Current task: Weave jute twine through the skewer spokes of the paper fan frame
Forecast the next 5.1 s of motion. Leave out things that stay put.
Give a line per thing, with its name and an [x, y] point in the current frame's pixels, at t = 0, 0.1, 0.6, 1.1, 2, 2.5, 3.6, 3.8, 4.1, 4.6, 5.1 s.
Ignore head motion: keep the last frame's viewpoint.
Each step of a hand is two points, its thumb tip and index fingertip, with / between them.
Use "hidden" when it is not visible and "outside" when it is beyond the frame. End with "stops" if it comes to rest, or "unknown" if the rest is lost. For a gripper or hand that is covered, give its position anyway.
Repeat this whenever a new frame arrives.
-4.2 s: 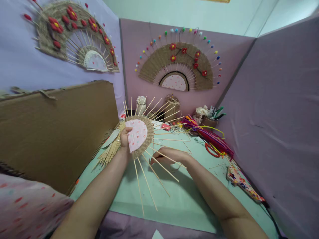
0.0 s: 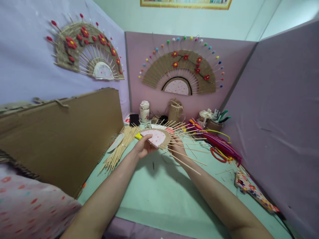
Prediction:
paper fan frame with skewer spokes: [158, 137] [157, 137] [155, 138] [150, 136] [150, 135] [147, 133] [142, 130] [143, 130] stops
jute twine strand: [164, 147] [166, 146] [171, 139] [170, 144] [172, 149] [184, 149] [189, 148] [184, 151] [175, 164] [176, 163] [180, 160]
left hand: [153, 136]/[156, 133] [152, 136]/[155, 132] [156, 141]/[160, 137] [153, 144]/[158, 137] [153, 140]/[159, 137] [151, 138]/[157, 132] [146, 134]/[150, 127] [146, 135]/[153, 128] [150, 136]/[160, 133] stops
right hand: [167, 136]/[168, 136] [168, 137]/[168, 136] [167, 136]/[168, 139] [167, 136]/[168, 138] [165, 139]/[168, 141] [182, 142]/[181, 141] [188, 138]/[184, 141] [178, 147]/[176, 150] [161, 163]/[160, 166] [166, 163]/[168, 166] [169, 160]/[171, 163]

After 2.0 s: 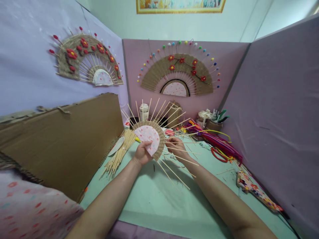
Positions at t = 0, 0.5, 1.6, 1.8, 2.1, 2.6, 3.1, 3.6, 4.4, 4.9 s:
paper fan frame with skewer spokes: [150, 137] [146, 136] [141, 132] [142, 133] [146, 135] [145, 134] [144, 134] [142, 133] [146, 135] [151, 137]
jute twine strand: [172, 150] [183, 150] [189, 149] [183, 152] [175, 165] [176, 164] [180, 162] [189, 148] [164, 161] [163, 171]
left hand: [152, 143]/[158, 139] [150, 141]/[156, 134] [145, 137]/[150, 129] [146, 137]/[152, 131] [150, 139]/[159, 135] [149, 138]/[158, 133] [149, 138]/[158, 134] [148, 137]/[151, 131] [151, 137]/[160, 132] [155, 138]/[165, 135]
right hand: [164, 141]/[167, 143] [181, 143]/[180, 143] [187, 139]/[183, 142] [177, 148]/[176, 151] [161, 165]/[160, 168] [166, 164]/[168, 167] [169, 162]/[171, 164] [186, 145]/[187, 148] [165, 167]/[166, 170] [160, 176]/[161, 181]

